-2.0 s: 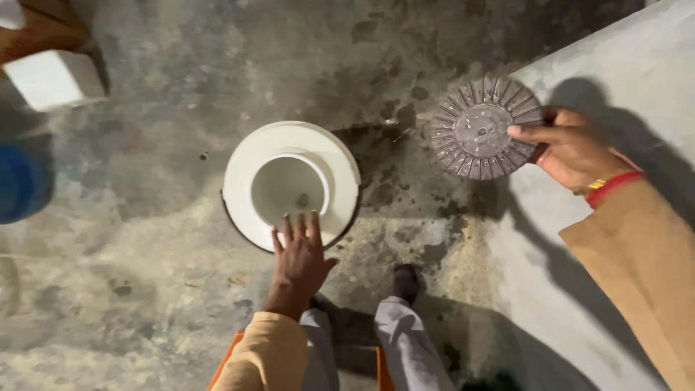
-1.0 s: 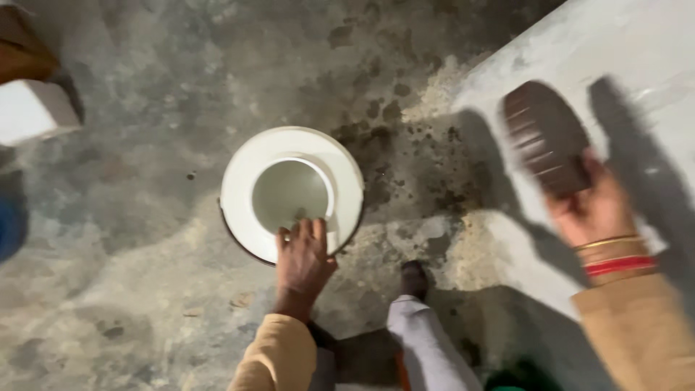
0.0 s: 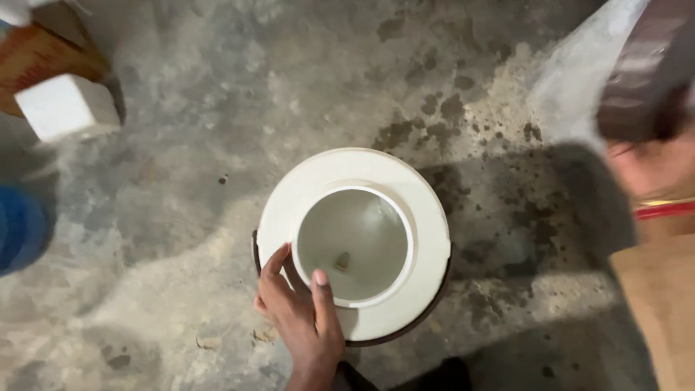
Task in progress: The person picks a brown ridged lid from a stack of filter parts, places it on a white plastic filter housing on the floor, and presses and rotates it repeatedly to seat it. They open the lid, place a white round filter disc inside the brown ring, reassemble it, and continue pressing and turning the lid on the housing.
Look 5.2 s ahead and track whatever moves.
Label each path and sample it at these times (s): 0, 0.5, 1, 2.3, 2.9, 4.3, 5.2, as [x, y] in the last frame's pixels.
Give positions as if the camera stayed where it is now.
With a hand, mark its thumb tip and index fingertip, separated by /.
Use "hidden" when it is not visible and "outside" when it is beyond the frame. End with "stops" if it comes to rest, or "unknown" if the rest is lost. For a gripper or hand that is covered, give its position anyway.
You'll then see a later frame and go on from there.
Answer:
brown ridged round lid: [649, 74] [597, 184] [510, 219] [484, 211] [448, 229] [379, 278] [383, 276]
white round plastic filter housing with brown handle: [353, 245] [359, 236] [352, 241] [378, 269] [374, 282] [369, 295] [376, 271]
left hand: [320, 271]/[282, 248] [284, 231]/[254, 207] [271, 232]/[230, 212] [334, 277]/[306, 255] [307, 233]/[320, 218] [366, 352]/[315, 232] [296, 269]/[289, 233]
right hand: [641, 70]/[616, 61] [634, 188]/[653, 175] [580, 239]/[554, 219] [545, 216]/[516, 199] [508, 225]/[499, 210] [383, 341]/[413, 232] [392, 341]/[390, 253]

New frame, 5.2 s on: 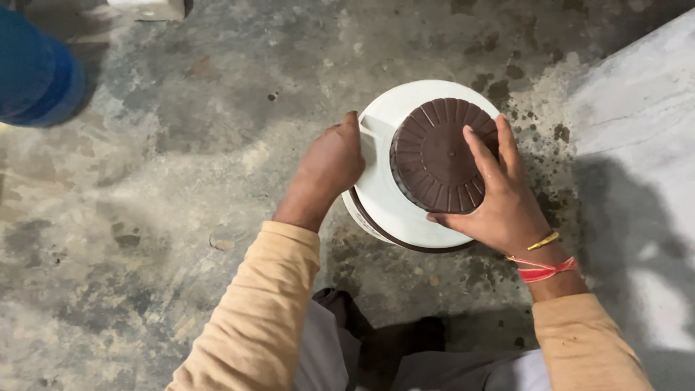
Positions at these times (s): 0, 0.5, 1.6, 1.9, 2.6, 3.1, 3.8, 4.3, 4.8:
brown ridged round lid: [446, 155] [458, 146] [449, 134] [456, 135] [459, 135] [490, 124] [468, 137] [462, 138] [460, 139]
white round plastic filter housing with brown handle: [426, 167] [434, 157] [441, 146] [446, 148] stops
left hand: [353, 149]/[352, 117] [371, 139]/[373, 98] [375, 118]/[398, 92] [378, 119]/[399, 92] [380, 122]/[405, 98] [391, 110]/[398, 89] [423, 120]/[416, 109] [415, 119]/[410, 110] [416, 116]/[410, 104]
right hand: [433, 221]/[465, 129] [431, 205]/[479, 126] [430, 196]/[492, 113] [421, 189]/[495, 116] [431, 195]/[479, 113] [463, 184]/[516, 98] [501, 141]/[515, 105] [511, 132]/[516, 112] [507, 135]/[512, 113]

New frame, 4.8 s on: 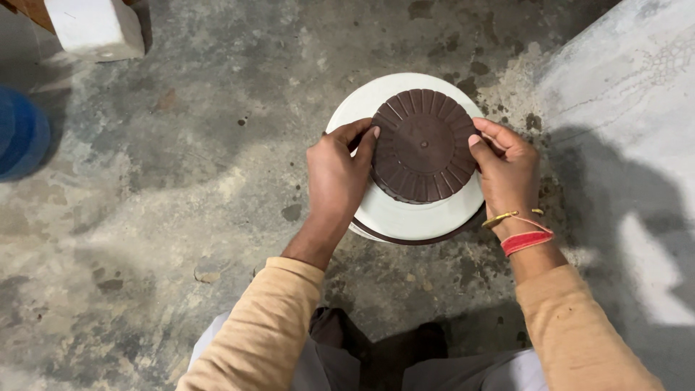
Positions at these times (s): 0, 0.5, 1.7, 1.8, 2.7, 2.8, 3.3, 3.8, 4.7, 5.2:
brown ridged round lid: [424, 146] [420, 142] [423, 148] [423, 148] [423, 148] [423, 148] [424, 145] [504, 104] [546, 108] [533, 118]
white round plastic filter housing with brown handle: [409, 159] [409, 159] [413, 162] [413, 162] [414, 162] [414, 162] [415, 162] [420, 162] [398, 195] [412, 199]
left hand: [374, 130]/[368, 118] [368, 124]/[362, 116] [360, 122]/[356, 124] [360, 123]/[355, 126] [348, 135]/[337, 120] [354, 141]/[331, 113] [363, 146]/[334, 111] [370, 147]/[340, 113] [331, 203]/[302, 167] [343, 192]/[326, 170]
right hand: [468, 136]/[471, 115] [437, 142]/[464, 98] [467, 188]/[499, 117] [429, 223]/[476, 121] [499, 165]/[531, 104] [461, 166]/[507, 106] [402, 204]/[429, 102] [474, 163]/[527, 53] [591, 133]/[536, 82] [565, 145]/[515, 104]

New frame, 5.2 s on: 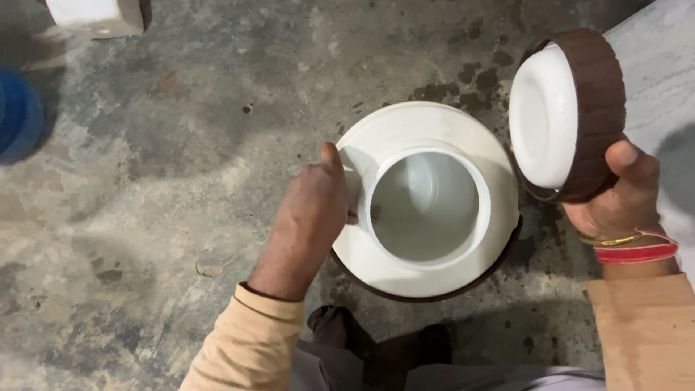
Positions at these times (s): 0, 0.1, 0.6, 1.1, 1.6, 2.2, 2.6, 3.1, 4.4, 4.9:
brown ridged round lid: [569, 115] [560, 117] [481, 140] [451, 149] [442, 151] [440, 151] [437, 151] [439, 148] [432, 148] [425, 149]
white round plastic filter housing with brown handle: [424, 201] [422, 194] [424, 169] [422, 167] [420, 167] [419, 166] [421, 168] [424, 166] [414, 167] [415, 165]
left hand: [347, 190]/[329, 165] [348, 189]/[329, 155] [368, 179]/[337, 128] [346, 132]/[328, 114] [354, 134]/[346, 112] [352, 135]/[346, 113] [347, 138]/[342, 118] [348, 132]/[347, 114] [332, 135]/[333, 116] [324, 137]/[332, 118]
right hand: [614, 149]/[548, 98] [586, 145]/[548, 95] [454, 209]/[479, 102] [434, 216]/[434, 122] [432, 216]/[425, 127] [422, 210]/[423, 125] [393, 206]/[443, 118] [393, 196]/[414, 116] [388, 205]/[458, 121] [387, 210]/[398, 107]

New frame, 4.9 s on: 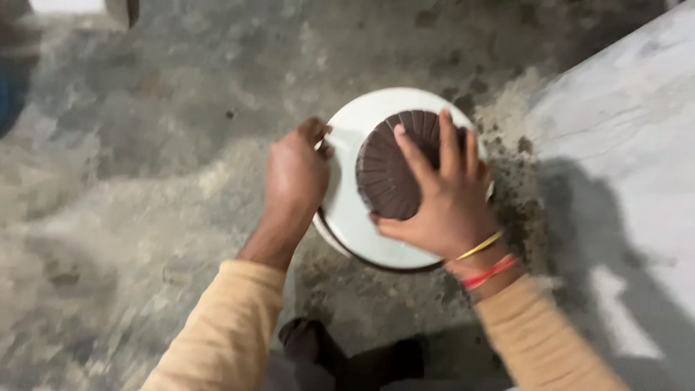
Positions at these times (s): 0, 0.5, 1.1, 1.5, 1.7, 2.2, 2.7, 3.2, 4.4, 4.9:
brown ridged round lid: [414, 166] [415, 168] [416, 167] [414, 165] [416, 168] [415, 166] [417, 164] [414, 166] [427, 173] [416, 173]
left hand: [316, 148]/[325, 130] [322, 147]/[323, 130] [323, 146]/[326, 132] [325, 144]/[325, 131] [325, 144]/[328, 128] [324, 143]/[328, 131] [323, 143]/[328, 130] [325, 146]/[328, 130] [400, 121]/[389, 103] [348, 103]/[348, 110]
right hand: [375, 222]/[393, 126] [397, 234]/[403, 139] [399, 236]/[409, 137] [372, 222]/[426, 129] [405, 240]/[407, 138] [400, 238]/[415, 129] [394, 230]/[437, 135] [380, 224]/[441, 150] [448, 162]/[470, 135] [376, 188]/[413, 120]

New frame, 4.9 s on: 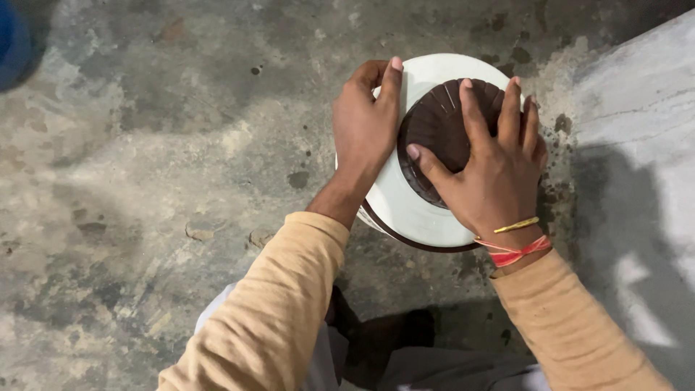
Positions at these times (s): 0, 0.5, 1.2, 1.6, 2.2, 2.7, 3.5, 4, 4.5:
brown ridged round lid: [459, 142] [456, 138] [476, 135] [464, 139] [465, 138] [473, 139] [468, 133] [469, 134] [471, 142]
white round plastic filter housing with brown handle: [437, 152] [446, 153] [451, 151] [443, 154] [446, 152] [453, 151] stops
left hand: [392, 60]/[389, 69] [392, 70]/[404, 85] [370, 54]/[403, 73] [359, 51]/[394, 71] [364, 52]/[390, 80] [399, 80]/[401, 65] [391, 84]/[389, 69] [397, 97]/[387, 77] [395, 97]/[386, 78]
right hand: [413, 156]/[463, 83] [421, 196]/[446, 84] [445, 207]/[444, 93] [438, 204]/[435, 99] [410, 180]/[463, 76] [434, 208]/[461, 86] [409, 168]/[456, 82] [426, 195]/[462, 99] [527, 196]/[439, 157]

